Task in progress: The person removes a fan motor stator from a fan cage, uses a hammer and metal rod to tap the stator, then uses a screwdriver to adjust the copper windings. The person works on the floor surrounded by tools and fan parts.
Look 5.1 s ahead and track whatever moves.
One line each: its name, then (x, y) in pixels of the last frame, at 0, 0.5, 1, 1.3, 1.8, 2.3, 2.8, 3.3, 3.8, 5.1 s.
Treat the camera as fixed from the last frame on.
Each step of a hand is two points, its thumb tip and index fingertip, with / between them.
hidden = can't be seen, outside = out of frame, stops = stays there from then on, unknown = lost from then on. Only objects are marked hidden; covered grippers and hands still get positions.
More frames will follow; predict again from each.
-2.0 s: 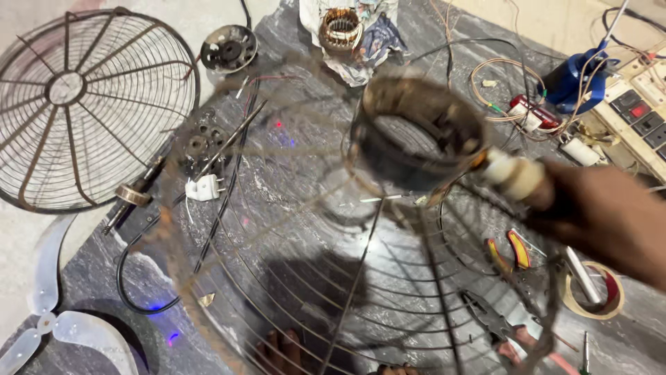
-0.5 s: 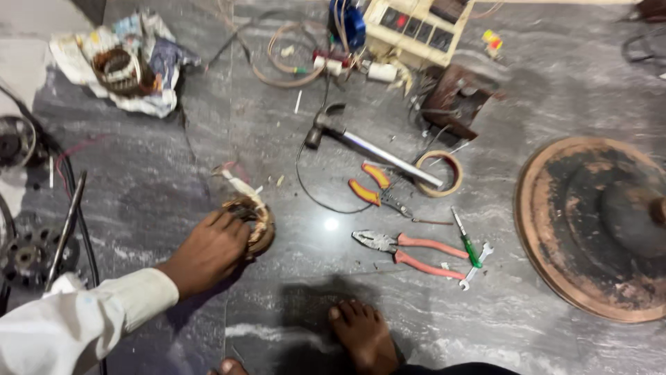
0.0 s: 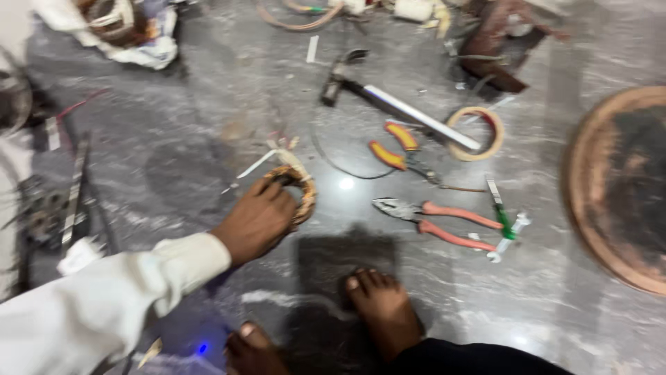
copper-wound stator with lead wires: (289, 195) (294, 193) (299, 198) (304, 191) (303, 184) (300, 186) (304, 188) (303, 188) (302, 188) (294, 213)
green-handled screwdriver: (501, 211) (480, 197) (343, 184) (336, 192) (335, 188) (332, 187) (335, 186) (334, 187) (335, 187) (319, 216)
crumpled strip of masking tape: (289, 159) (286, 152) (281, 207) (293, 200) (288, 192) (254, 190) (248, 196) (245, 200) (236, 195) (210, 222)
left hand: (284, 220)/(285, 206) (300, 218)/(295, 199) (283, 187)/(294, 181) (281, 190)/(300, 185) (293, 201)/(275, 186) (249, 199)/(249, 201) (242, 199)/(236, 199) (236, 202)/(232, 201) (238, 203)/(238, 212) (273, 202)/(276, 211)
right hand: (362, 298)/(355, 281) (481, 209)/(493, 205) (343, 196)/(345, 196) (316, 198)/(321, 191) (317, 192)/(317, 187) (317, 191)/(319, 189) (317, 188)/(318, 187) (317, 188)/(318, 187) (320, 186)/(320, 187) (310, 209)/(317, 231)

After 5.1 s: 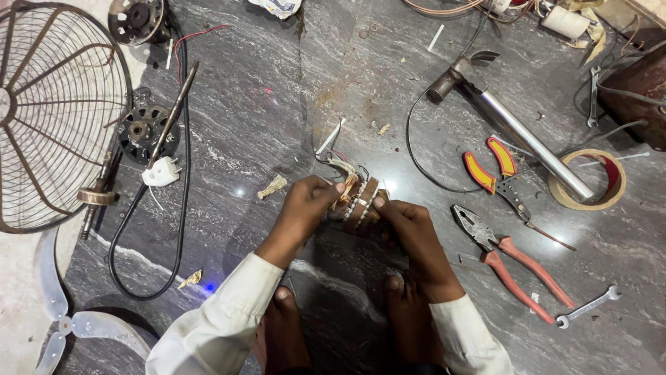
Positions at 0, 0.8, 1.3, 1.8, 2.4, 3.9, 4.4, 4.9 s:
green-handled screwdriver: (387, 217) (393, 200) (389, 197) (387, 197) (390, 203) (383, 195) (385, 195) (387, 188)
left hand: (342, 184)/(339, 193) (349, 209)/(338, 188) (348, 203)/(337, 185) (345, 198)/(336, 187) (350, 214)/(338, 189) (332, 199)/(286, 168) (338, 192)/(324, 180) (337, 204)/(329, 199)
right hand: (379, 204)/(378, 229) (371, 200)/(367, 202) (367, 194)/(364, 197) (364, 194)/(363, 196) (368, 209)/(366, 201) (363, 202)/(355, 200) (364, 209)/(358, 205) (375, 205)/(364, 214)

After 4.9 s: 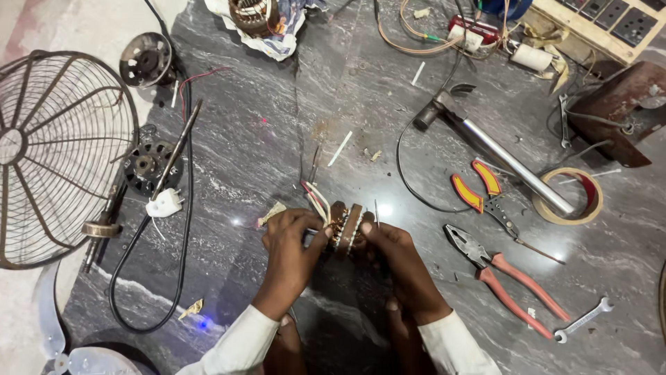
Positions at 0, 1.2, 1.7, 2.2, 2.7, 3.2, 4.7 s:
copper-wound stator with lead wires: (350, 227) (352, 227) (352, 229) (350, 231) (349, 236) (352, 238) (361, 207)
green-handled screwdriver: (377, 219) (383, 225) (381, 227) (380, 229) (378, 231) hidden (393, 226)
left hand: (331, 236)/(323, 232) (327, 243)/(316, 228) (341, 242)/(333, 221) (337, 242)/(329, 216) (337, 253)/(326, 218) (341, 257)/(330, 218) (323, 207)/(323, 195)
right hand: (365, 235)/(357, 245) (363, 242)/(356, 236) (357, 256)/(351, 240) (355, 254)/(351, 246) (364, 243)/(356, 250) (360, 258)/(354, 246) (376, 212)/(370, 213)

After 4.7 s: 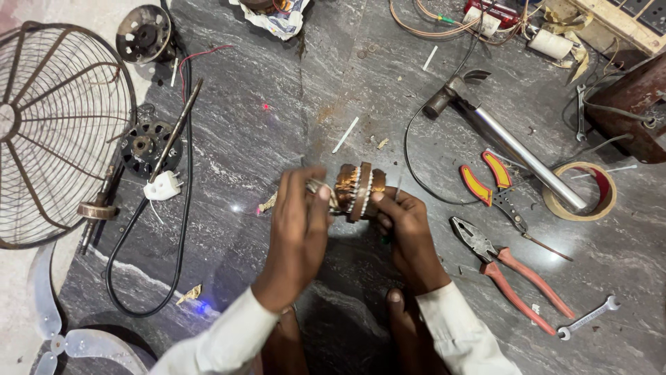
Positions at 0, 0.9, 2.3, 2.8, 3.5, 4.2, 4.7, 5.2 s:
copper-wound stator with lead wires: (360, 192) (355, 205) (342, 213) (342, 216) (351, 214) (351, 212) (345, 209) (345, 209)
green-handled screwdriver: (392, 211) (388, 220) (380, 222) (380, 224) (387, 221) (385, 218) (412, 207) (436, 219)
left hand: (323, 191)/(321, 178) (340, 214)/(336, 203) (331, 213)/(335, 199) (322, 209)/(321, 203) (329, 200)/(328, 199) (349, 226)/(319, 208) (348, 221)/(349, 220) (347, 220)/(352, 220)
right hand: (375, 197)/(369, 197) (384, 194)/(375, 195) (368, 209)/(361, 220) (365, 211)/(360, 222) (377, 202)/(372, 213) (378, 200)/(375, 210) (411, 215)/(444, 176) (411, 193)/(402, 202)

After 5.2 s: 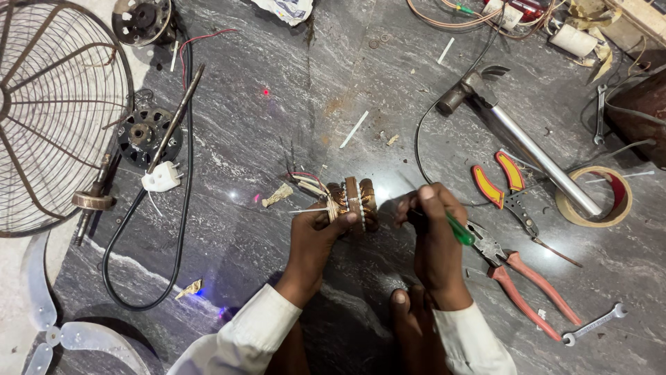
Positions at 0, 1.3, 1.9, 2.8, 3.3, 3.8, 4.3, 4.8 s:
green-handled screwdriver: (447, 219) (395, 232) (393, 236) (395, 243) (400, 247) (402, 255) (383, 213) (378, 216)
left hand: (354, 216)/(358, 215) (356, 218)/(358, 213) (344, 209)/(349, 224) (333, 197)/(332, 230) (335, 198)/(332, 229) (336, 200)/(331, 203) (323, 203)/(287, 188) (341, 198)/(337, 197)
right hand: (423, 191)/(412, 200) (374, 215)/(373, 213) (370, 222)/(373, 214) (375, 228)/(373, 220) (381, 230)/(377, 221) (383, 233)/(380, 223) (343, 231)/(363, 192) (342, 233)/(363, 194)

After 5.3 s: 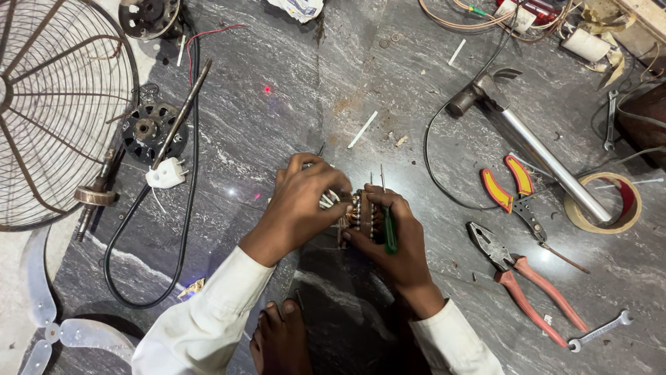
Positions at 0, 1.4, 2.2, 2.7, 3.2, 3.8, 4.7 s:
green-handled screwdriver: (388, 219) (386, 219) (385, 219) (383, 218) (397, 256) (395, 252) (393, 249)
left hand: (348, 207)/(344, 200) (320, 195)/(342, 191) (325, 199)/(337, 196) (341, 195)/(339, 193) (333, 192)/(337, 192) (343, 195)/(338, 193) (343, 194)/(338, 195)
right hand: (346, 234)/(369, 196) (344, 237)/(367, 196) (345, 234)/(370, 196) (345, 229)/(370, 192) (380, 236)/(387, 235) stops

